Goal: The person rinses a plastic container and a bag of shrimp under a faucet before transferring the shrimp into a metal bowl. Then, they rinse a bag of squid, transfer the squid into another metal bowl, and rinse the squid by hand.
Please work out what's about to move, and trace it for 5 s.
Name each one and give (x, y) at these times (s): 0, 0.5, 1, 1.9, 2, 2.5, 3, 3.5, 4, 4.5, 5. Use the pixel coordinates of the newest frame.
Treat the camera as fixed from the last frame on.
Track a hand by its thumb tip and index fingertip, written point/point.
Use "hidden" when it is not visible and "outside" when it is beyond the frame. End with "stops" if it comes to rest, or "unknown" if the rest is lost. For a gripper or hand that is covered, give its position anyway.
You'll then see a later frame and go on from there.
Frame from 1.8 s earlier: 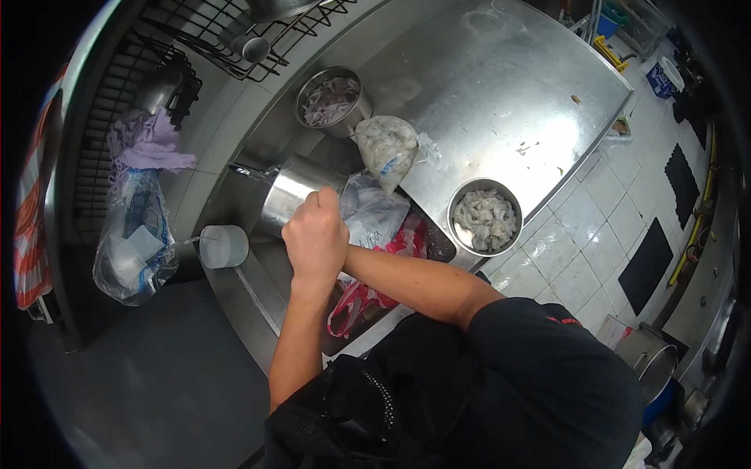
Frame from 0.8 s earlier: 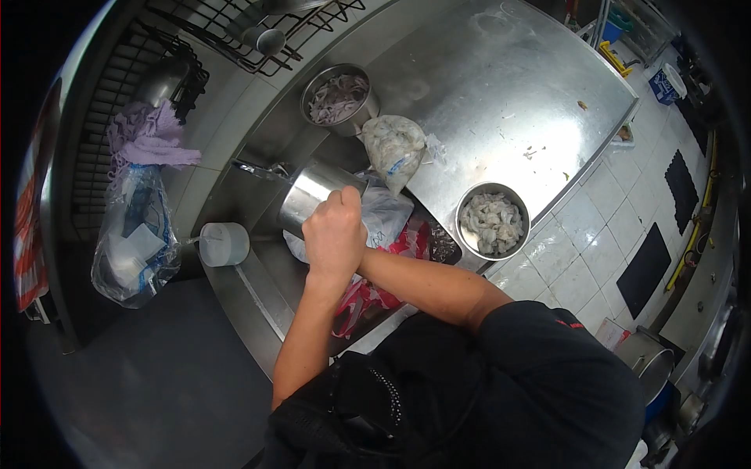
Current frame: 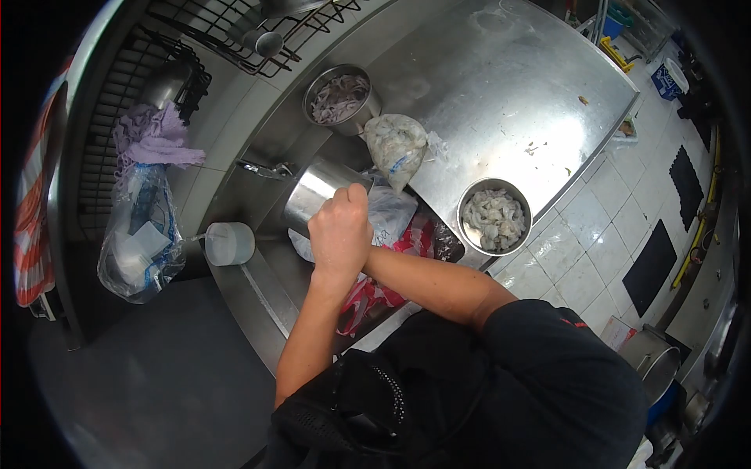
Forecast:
steel pot of pale seafood pieces: (324, 196) (326, 196) (332, 200) (505, 212) (503, 209) (497, 216) stops
steel pot of purple squid tentacles: (341, 100) (341, 100) (341, 100) (341, 100) (341, 100) (341, 100) (325, 126) (320, 191) (329, 197) (326, 222) (343, 257)
left hand: (354, 207)/(353, 205) (358, 209)/(358, 206) (362, 212)/(361, 209) (465, 217)/(450, 223) (455, 215)/(447, 221) (289, 170)/(293, 174) (305, 154)/(313, 161) (313, 223)/(311, 220) (318, 230)/(316, 226) (319, 254)/(317, 248) (332, 283)/(330, 276)
right hand: (338, 205)/(328, 199) (340, 207)/(328, 198) (336, 212)/(323, 202) (474, 222)/(474, 190) (471, 216)/(471, 187) (350, 132)/(359, 133) (332, 137)/(336, 131) (316, 212)/(291, 189) (322, 200)/(311, 193) (322, 234)/(310, 199) (340, 271)/(340, 230)

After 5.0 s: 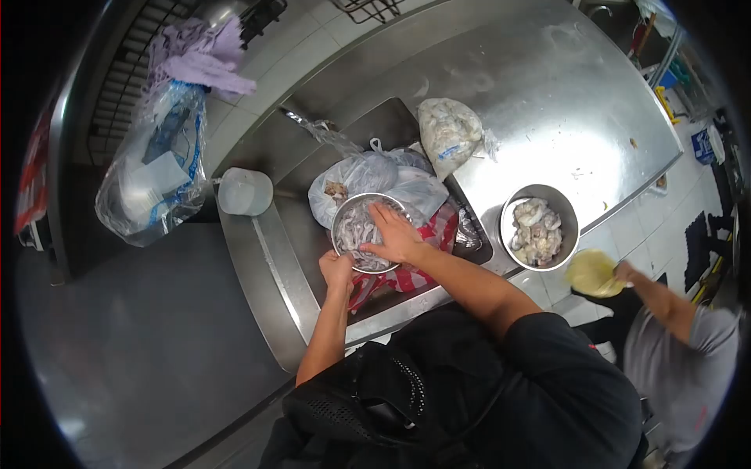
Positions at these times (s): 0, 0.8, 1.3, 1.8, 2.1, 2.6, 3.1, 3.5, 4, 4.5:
left hand: (352, 257)/(351, 250) (348, 253)/(346, 252) (343, 250)/(339, 251) (340, 250)/(334, 255) (343, 249)/(337, 255) (344, 244)/(338, 249) (343, 243)/(337, 248) (341, 245)/(335, 251) (342, 239)/(338, 244) (326, 249)/(325, 254)
right hand: (366, 247)/(375, 204) (361, 240)/(377, 199) (355, 234)/(375, 199) (355, 234)/(378, 203) (356, 231)/(379, 201) (355, 224)/(377, 198) (355, 219)/(374, 200) (352, 223)/(370, 203) (351, 216)/(371, 201) (343, 219)/(361, 200)

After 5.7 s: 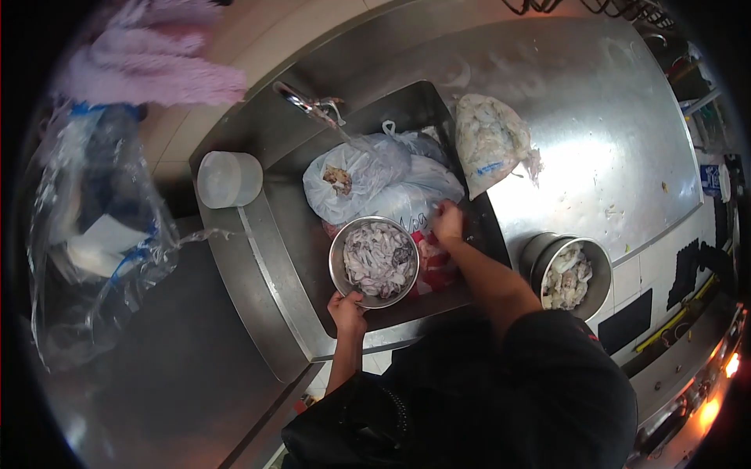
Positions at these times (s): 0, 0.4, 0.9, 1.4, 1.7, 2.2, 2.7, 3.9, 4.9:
steel pot of purple squid tentacles: (373, 261) (367, 252) (374, 255) (386, 268) (391, 269) (396, 263) (394, 258) (374, 262) (349, 326)
left hand: (358, 295)/(353, 286) (352, 284)/(349, 280) (347, 278)/(342, 286) (361, 289)/(355, 297) (371, 295)/(365, 300) (382, 297)/(377, 302) (382, 295)/(377, 298) (376, 305)/(372, 306) (349, 359)/(343, 359)
right hand: (435, 209)/(437, 206) (371, 239)/(369, 221) (365, 264)/(384, 215) (373, 269)/(403, 230) (379, 266)/(411, 233) (382, 262)/(412, 233) (374, 256)/(403, 228) (356, 264)/(382, 232) (342, 323)/(351, 292)

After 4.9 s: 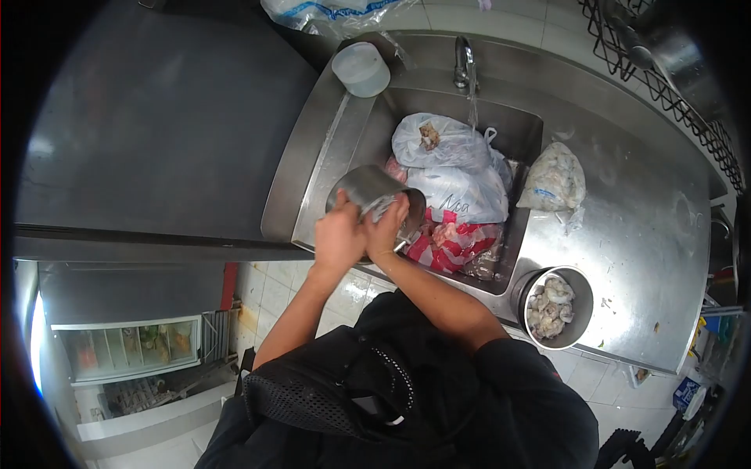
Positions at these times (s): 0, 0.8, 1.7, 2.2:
steel pot of purple squid tentacles: (375, 205) (309, 245) stops
left hand: (358, 222)/(353, 218) (295, 275)/(294, 272) (290, 267)/(296, 270) (295, 269)/(304, 257)
right hand: (366, 206)/(394, 189) (412, 139)/(409, 137) (474, 74)/(468, 89) (454, 138)/(455, 140)

